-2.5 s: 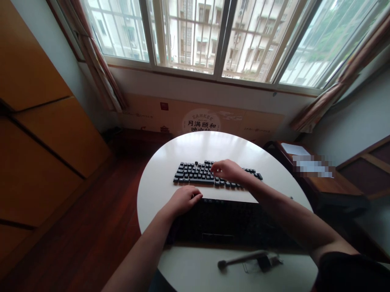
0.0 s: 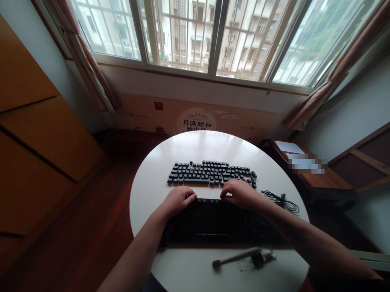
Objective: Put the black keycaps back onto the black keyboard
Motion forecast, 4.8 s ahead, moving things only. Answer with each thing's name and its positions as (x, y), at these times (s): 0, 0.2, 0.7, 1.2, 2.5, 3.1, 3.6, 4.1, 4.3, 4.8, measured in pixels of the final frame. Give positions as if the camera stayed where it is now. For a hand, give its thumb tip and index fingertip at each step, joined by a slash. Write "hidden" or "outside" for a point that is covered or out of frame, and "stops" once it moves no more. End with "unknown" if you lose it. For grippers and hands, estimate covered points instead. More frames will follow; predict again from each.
black keycap: hidden hidden (204, 162) (218, 162) (227, 201) stops
black keycap: hidden hidden hidden hidden hidden (208, 161) (207, 155) (234, 200) stops
right hand: (223, 196)/(220, 199) (215, 169)/(212, 169) (204, 163)/(202, 162) (219, 165)/(216, 164) (224, 198)/(216, 189) (207, 162)/(208, 160) (209, 157)/(208, 156) (237, 202)/(234, 201) stops

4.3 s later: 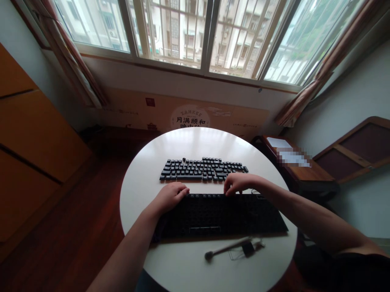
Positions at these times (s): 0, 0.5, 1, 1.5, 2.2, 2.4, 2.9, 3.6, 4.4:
black keycap: hidden hidden hidden hidden (202, 157) (210, 156) (231, 193) stops
right hand: (227, 196)/(225, 196) (228, 197)/(226, 197) (228, 196)/(225, 195) (217, 158)/(221, 159) (203, 157)/(201, 156) (211, 158)/(210, 156) (234, 195)/(233, 195) (230, 193)/(228, 192) (206, 158)/(204, 157)

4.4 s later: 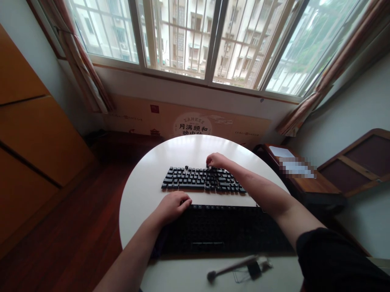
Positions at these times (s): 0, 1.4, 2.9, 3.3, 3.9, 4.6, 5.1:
black keycap: (208, 166) (239, 206) (239, 207) (239, 207) (239, 206) (240, 207) hidden
left hand: (191, 201)/(191, 206) (192, 200)/(191, 205) (180, 217)/(180, 203) (185, 213)/(187, 204) (180, 213)/(185, 209) (173, 211)/(177, 208) (169, 212)/(174, 209)
right hand: (210, 166)/(207, 166) (242, 209)/(237, 207) (245, 208)/(238, 206) (243, 208)/(237, 207) (242, 206)/(238, 207) (238, 179)/(242, 180) (217, 166)/(213, 165)

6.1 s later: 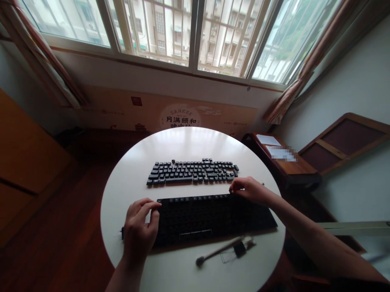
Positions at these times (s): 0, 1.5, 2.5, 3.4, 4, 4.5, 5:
black keycap: hidden hidden (202, 160) (239, 193) (237, 193) (237, 195) hidden
right hand: (234, 192)/(232, 192) (231, 196)/(229, 193) (205, 160)/(200, 159) (242, 195)/(239, 195) (241, 195)/(237, 194) (236, 189)/(231, 188) (208, 159)/(206, 159)

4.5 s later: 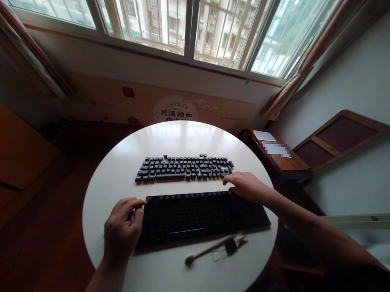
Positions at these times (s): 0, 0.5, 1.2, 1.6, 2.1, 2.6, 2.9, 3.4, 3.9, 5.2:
black keycap: hidden (200, 154) (224, 154) (239, 188) (235, 190) (235, 190) (232, 191) hidden hidden (234, 189)
right hand: (230, 186)/(224, 185) (202, 154)/(200, 155) (226, 155)/(223, 154) (244, 191)/(241, 190) (238, 192)/(235, 191) (239, 191)/(236, 190) (237, 190)/(234, 191) (238, 190)/(234, 191) (238, 191)/(236, 193) (238, 191)/(236, 188)

